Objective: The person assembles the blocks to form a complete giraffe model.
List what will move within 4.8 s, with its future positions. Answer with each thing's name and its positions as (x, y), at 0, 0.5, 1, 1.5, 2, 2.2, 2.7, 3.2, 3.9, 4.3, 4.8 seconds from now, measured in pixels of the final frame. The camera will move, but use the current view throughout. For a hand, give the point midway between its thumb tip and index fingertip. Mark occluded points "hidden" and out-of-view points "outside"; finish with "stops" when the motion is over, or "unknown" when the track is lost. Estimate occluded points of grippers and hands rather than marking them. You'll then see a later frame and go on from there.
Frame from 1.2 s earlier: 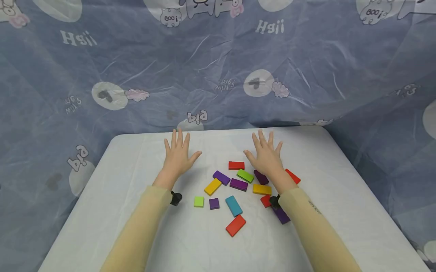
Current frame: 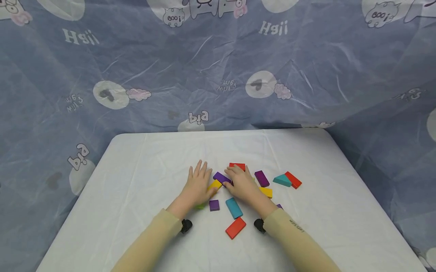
yellow rectangular block: (215, 186) (215, 186) (215, 186) (213, 185) (216, 186) (219, 186) (222, 190) stops
violet rectangular block: (221, 178) (221, 179) (223, 178) (229, 181) (233, 185) (235, 186) (238, 188) stops
yellow rectangular block: (266, 193) (266, 193) (266, 193) (266, 193) (272, 193) (274, 193) (277, 191) (283, 191) stops
left hand: (219, 179) (219, 187) (219, 189) (216, 187) (220, 188) (223, 189) (227, 192) (228, 193) (226, 193) stops
right hand: (229, 177) (227, 181) (229, 180) (236, 181) (239, 186) (241, 186) (242, 190) (243, 190) (244, 167) (244, 166) (235, 169)

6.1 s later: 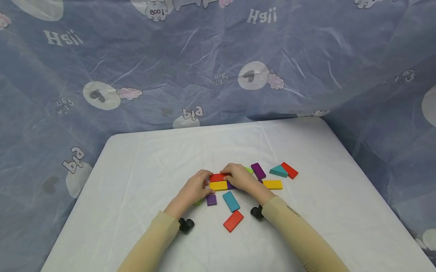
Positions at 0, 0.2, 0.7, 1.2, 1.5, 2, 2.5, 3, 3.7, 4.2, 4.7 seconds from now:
lime green rectangular block: (249, 171) (249, 171) (249, 171) (249, 171) (244, 171) (238, 172) (232, 172) (232, 175) stops
right hand: (227, 175) (228, 175) (229, 174) (252, 161) (251, 171) (247, 173) (242, 173) (239, 179) stops

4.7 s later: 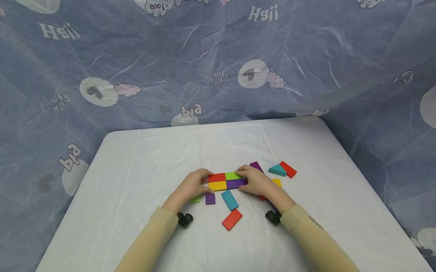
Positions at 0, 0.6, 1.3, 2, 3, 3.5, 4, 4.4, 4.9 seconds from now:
teal rectangular block: (230, 200) (230, 200) (232, 204) (229, 208) (197, 191) (194, 185) (192, 189) stops
red rectangular block: (232, 220) (232, 220) (232, 220) (232, 220) (232, 220) (232, 220) (232, 220) (233, 217) (213, 201)
lime green square block: (196, 200) (196, 200) (196, 200) (196, 200) (179, 184) stops
left hand: (219, 184) (220, 183) (242, 207) (234, 210) (203, 197) (199, 187) (237, 217) (237, 221) (220, 204)

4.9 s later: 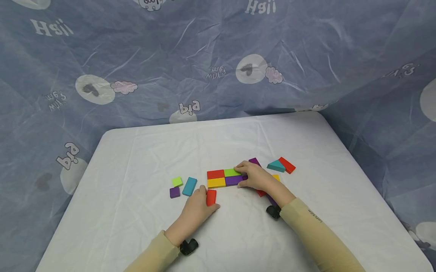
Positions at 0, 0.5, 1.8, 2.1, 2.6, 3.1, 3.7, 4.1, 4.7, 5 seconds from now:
lime green square block: (177, 181) (177, 181) (177, 181) (177, 185) (182, 205) (216, 223) (242, 216) (244, 210) stops
purple square block: (174, 193) (174, 193) hidden (176, 197) (178, 217) (197, 216) (220, 214) (235, 213) (221, 215) (217, 215)
left hand: (218, 201) (218, 199) (185, 180) (184, 185) (191, 207) (222, 225) (248, 217) (247, 213) (228, 218) (223, 217)

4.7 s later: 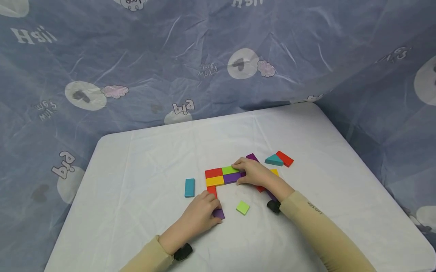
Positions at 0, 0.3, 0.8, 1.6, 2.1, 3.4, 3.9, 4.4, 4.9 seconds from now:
dark magenta rectangular block: hidden hidden hidden hidden hidden (250, 176) (250, 177) (249, 190) (245, 194)
red square block: (260, 189) (260, 189) (260, 189) (260, 189) (260, 189) hidden hidden (264, 205) (264, 212)
left hand: (226, 216) (221, 215) (220, 211) (221, 212) (219, 192) (225, 192) unknown
right hand: (237, 175) (237, 175) (237, 175) (237, 175) (238, 175) (246, 199) (257, 179) (258, 194) (251, 198)

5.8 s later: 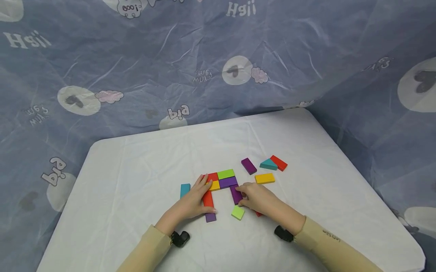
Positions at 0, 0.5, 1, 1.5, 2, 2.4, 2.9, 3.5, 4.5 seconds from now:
right hand: (242, 197) (237, 186) unknown

